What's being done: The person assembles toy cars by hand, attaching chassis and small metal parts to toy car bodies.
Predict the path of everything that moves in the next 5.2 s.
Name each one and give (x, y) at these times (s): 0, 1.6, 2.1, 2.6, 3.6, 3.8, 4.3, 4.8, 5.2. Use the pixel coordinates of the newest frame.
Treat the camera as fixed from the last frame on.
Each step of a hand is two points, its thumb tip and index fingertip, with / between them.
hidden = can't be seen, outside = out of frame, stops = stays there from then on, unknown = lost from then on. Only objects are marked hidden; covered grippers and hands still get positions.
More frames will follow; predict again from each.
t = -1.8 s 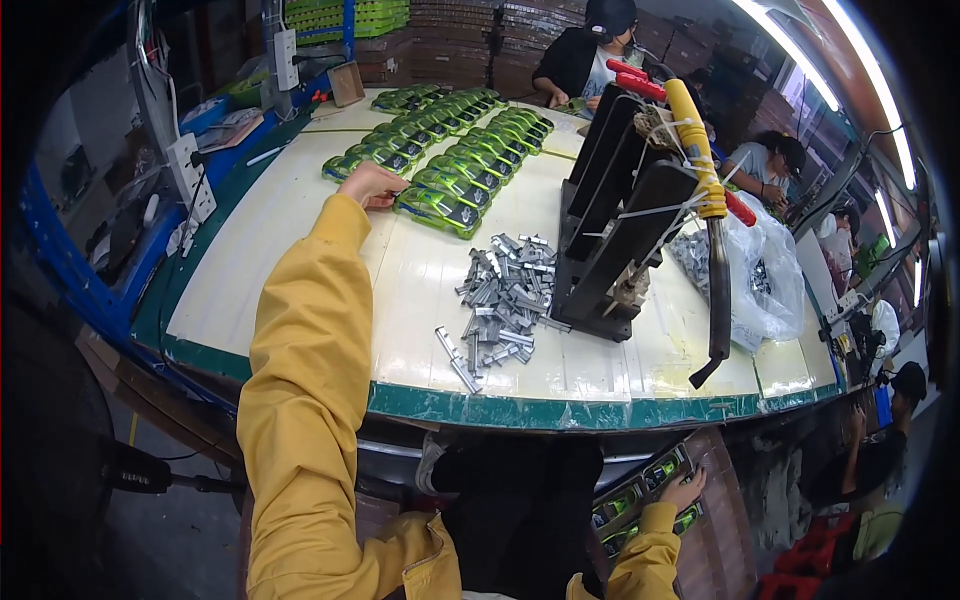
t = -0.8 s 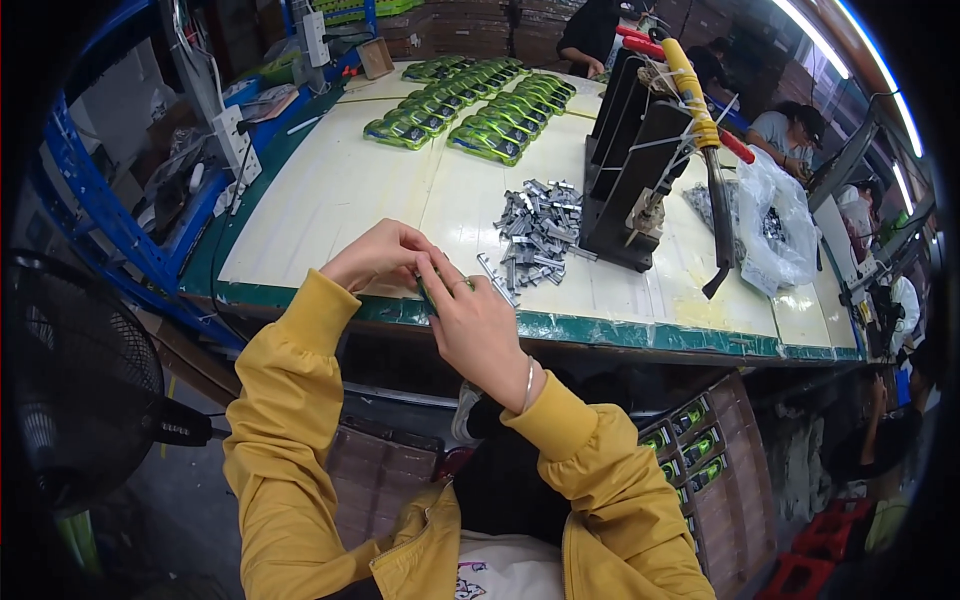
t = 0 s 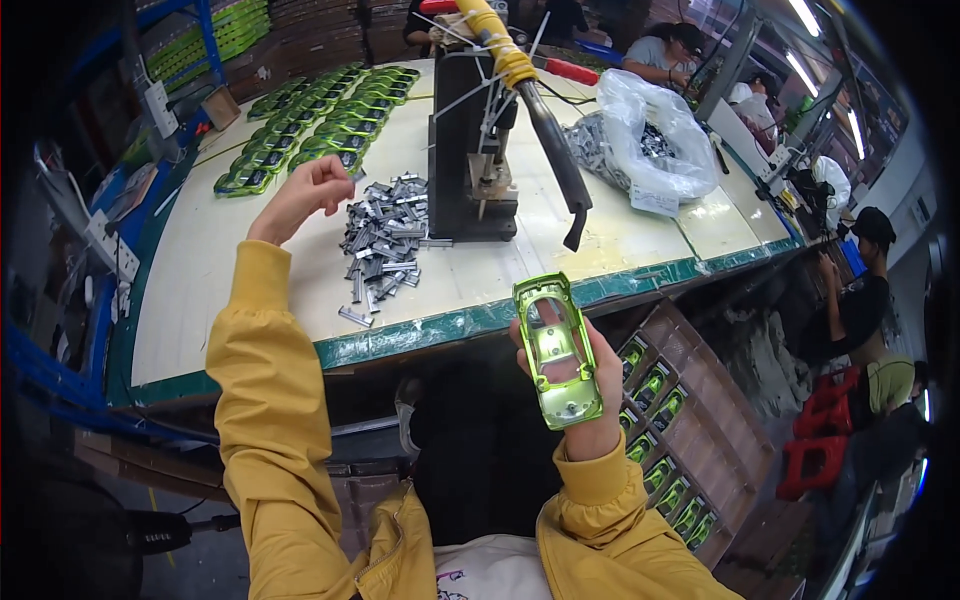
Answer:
green toy car body: (557, 349) (609, 306) (594, 307) (601, 307) (615, 302) (615, 302) (617, 301) (599, 305) (605, 303)
small silver metal part: (355, 177) (335, 175) (336, 175) (339, 177) (350, 184) (349, 184) (350, 186) (340, 181) (346, 187)
left hand: (352, 195)/(345, 193) (323, 174)/(332, 167) (326, 175)/(334, 168) (330, 177)/(338, 170) (336, 180)/(345, 175) (337, 181)/(345, 176) (340, 184)/(347, 179) (336, 182)/(334, 169) (343, 184)/(341, 177)
right hand: (583, 317)/(548, 295) (631, 273)/(603, 246) (617, 273)/(584, 252) (624, 272)/(590, 251) (639, 278)/(596, 248) (639, 276)/(594, 249) (641, 276)/(594, 247) (621, 274)/(579, 251) (621, 276)/(574, 250)

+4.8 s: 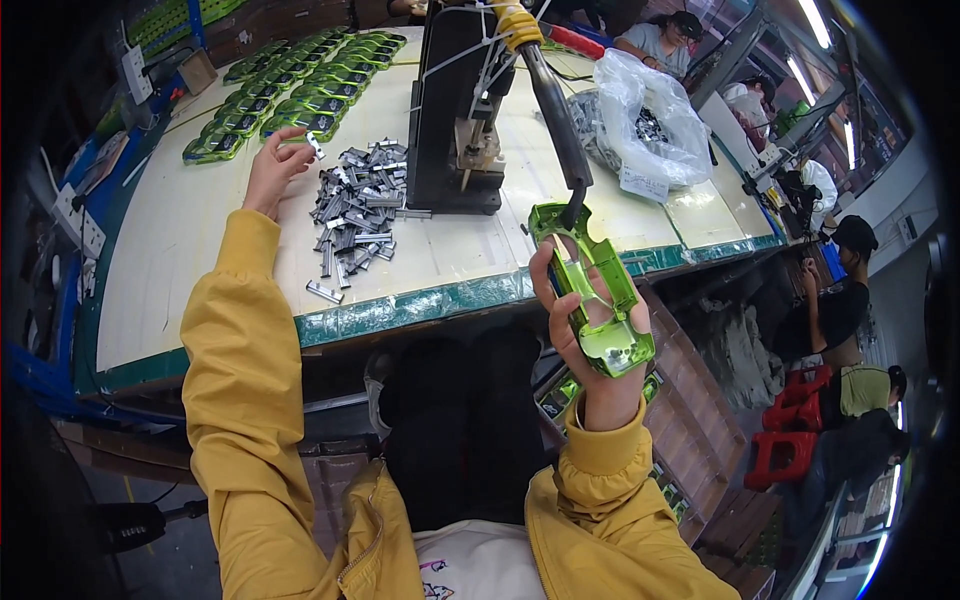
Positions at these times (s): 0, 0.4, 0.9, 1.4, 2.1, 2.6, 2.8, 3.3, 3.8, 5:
green toy car body: (590, 289) (593, 288) (602, 285) (604, 283) (601, 283) (586, 295) (595, 348) (665, 405) hidden hidden
green toy car body: (298, 126) (298, 126) (298, 126) (298, 126) (298, 126) (298, 126) (294, 134) (283, 153) (273, 172) (285, 169)
small silver metal part: (315, 145) (322, 151) (317, 155) (325, 149) (332, 138) (324, 136) (305, 142) (264, 159) (229, 176) hidden
left hand: (311, 146)/(310, 132) (318, 148)/(317, 140) (311, 140)/(308, 145) (319, 136)/(325, 129) (314, 136)/(325, 133) (316, 142)/(322, 135) (301, 143)/(307, 137) (271, 140)/(277, 135) (227, 168)/(229, 171) (243, 157)/(241, 159)
right hand: (618, 260)/(575, 231) (618, 261)/(569, 230) (623, 259)/(583, 229) (630, 262)/(587, 228) (628, 261)/(579, 224) (614, 265)/(576, 237) (627, 319)/(595, 300) (662, 413)/(677, 400) (665, 392)/(677, 383) (330, 320)/(315, 275)

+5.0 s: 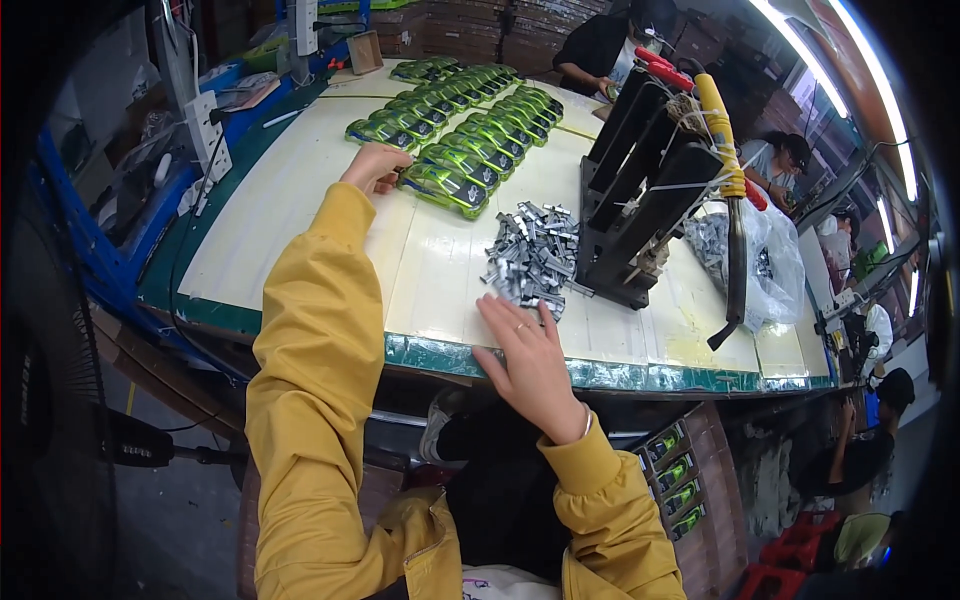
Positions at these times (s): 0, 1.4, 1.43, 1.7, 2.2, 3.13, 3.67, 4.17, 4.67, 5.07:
green toy car body: (446, 189) (630, 433) (641, 432) (683, 407) (713, 398) stops
small silver metal part: hidden hidden hidden (487, 237) (485, 231) (483, 216) (485, 216) (494, 221) (490, 213) (489, 213)
left hand: (413, 160)/(409, 161) (502, 242)/(490, 248) (501, 240)/(492, 247) (494, 226)/(487, 230) (489, 217)/(481, 215) (486, 215)/(481, 214) (488, 214)/(484, 215) (489, 215)/(491, 216) (483, 212)/(501, 208) (483, 213)/(500, 209)
right hand: (482, 354)/(485, 309) (659, 402)/(640, 369) (673, 405)/(649, 378) (704, 381)/(689, 358) (732, 366)/(717, 342) (735, 365)/(723, 343) (736, 365)/(722, 347) (727, 362)/(702, 342) (730, 362)/(711, 346) (731, 363)/(719, 348)

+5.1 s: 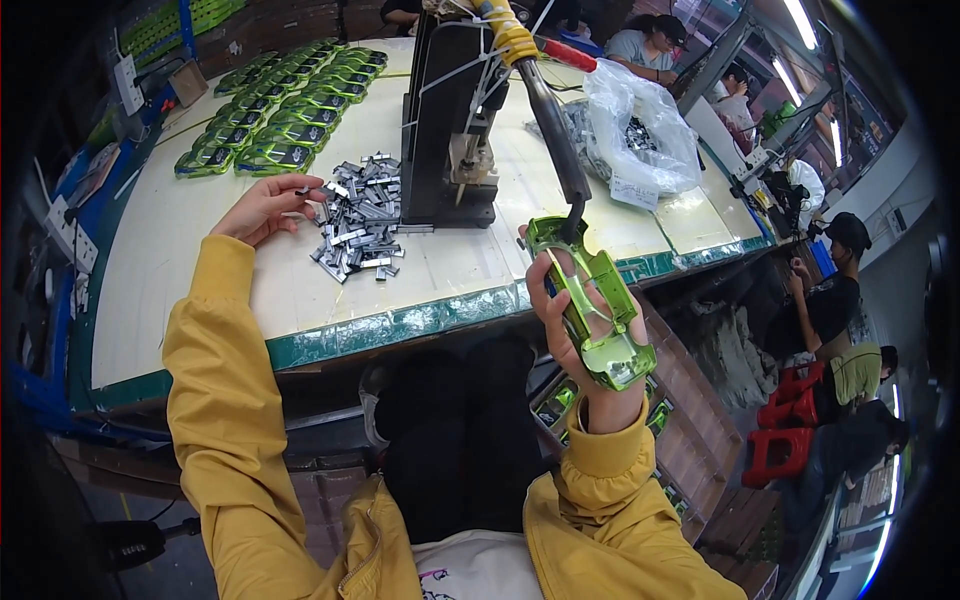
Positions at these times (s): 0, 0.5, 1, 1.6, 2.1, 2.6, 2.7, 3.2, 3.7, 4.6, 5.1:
green toy car body: (590, 301) (591, 302) (593, 303) (617, 367) (649, 396) (650, 406) (651, 411) (676, 436) (678, 433) hidden hidden
green toy car body: (274, 159) (274, 159) (274, 159) (274, 159) (283, 161) (278, 170) (280, 172) (229, 227) (246, 285) (342, 303) (536, 337)
small silver metal part: (309, 192) (309, 186) (312, 193) (227, 156) hidden hidden hidden hidden hidden hidden hidden
left hand: (301, 195)/(320, 183) (304, 192)/(320, 182) (305, 189)/(322, 185) (227, 149)/(231, 151) (246, 149)/(242, 150) (244, 154)/(243, 157) (245, 154)/(245, 158) (200, 199)/(201, 206) (203, 252)/(207, 261) (323, 262)/(328, 263) (312, 221)/(311, 215)
right hand: (608, 256)/(579, 243) (610, 256)/(580, 243) (612, 254)/(580, 242) (643, 331)/(610, 324) (670, 372)/(646, 364) (669, 384)/(651, 377) (669, 390)/(652, 381) (674, 434)/(690, 429) (674, 428)/(690, 422) (356, 336)/(334, 275) (566, 298)/(522, 282)

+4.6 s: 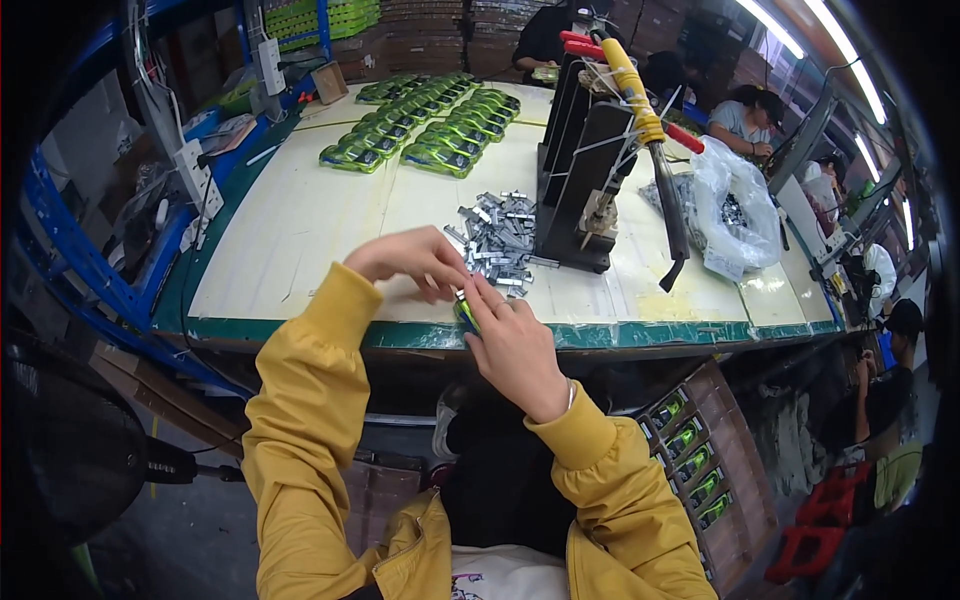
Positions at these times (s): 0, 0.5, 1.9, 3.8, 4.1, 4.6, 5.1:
green toy car body: (468, 309) (625, 372) (677, 352) hidden (669, 352) (674, 351) (677, 351)
small silver metal part: hidden (456, 235) (436, 187) hidden (440, 193) stops
left hand: (461, 271)/(463, 273) (449, 235)/(448, 230) (435, 188)/(438, 185) unknown
right hand: (479, 337)/(476, 281) (658, 339)/(626, 319) (706, 311)/(684, 290) unknown

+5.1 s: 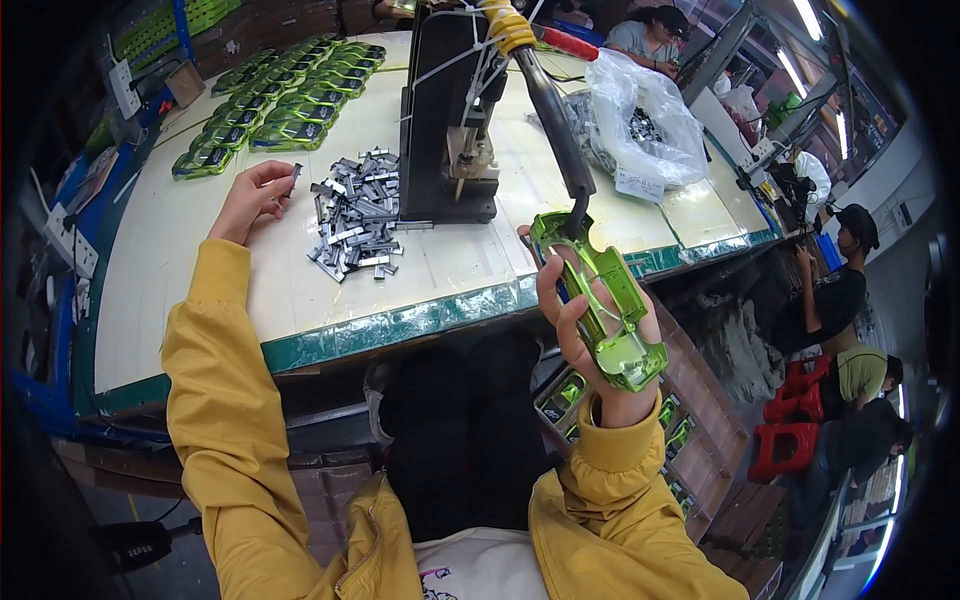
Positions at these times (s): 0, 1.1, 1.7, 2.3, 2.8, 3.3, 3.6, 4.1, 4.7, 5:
green toy car body: (597, 301) (592, 300) (602, 298) (605, 300) (614, 298) (600, 354) (635, 401) (640, 421) (700, 448) hidden
green toy car body: (286, 136) (286, 136) (286, 136) (286, 136) (286, 136) (286, 136) (287, 148) (293, 148) (224, 266) (264, 300)
small silver metal part: (294, 175) (297, 175) (297, 175) (297, 176) (305, 179) (245, 144) hidden hidden hidden hidden
left hand: (291, 179)/(295, 176) (292, 181)/(296, 177) (291, 180)/(295, 177) (292, 181)/(296, 177) (299, 185)/(303, 181) (253, 137)/(254, 139) (253, 135)/(248, 140) (255, 139)/(249, 143) (195, 224)/(200, 229) (226, 252)/(227, 268)
right hand: (616, 252)/(573, 239) (612, 253)/(574, 238) (623, 253)/(595, 234) (630, 251)/(597, 232) (636, 252)/(597, 232) (624, 316)/(592, 310) (659, 373)/(634, 368) (657, 389)/(642, 383) (693, 447)/(712, 439) (686, 442)/(706, 435)

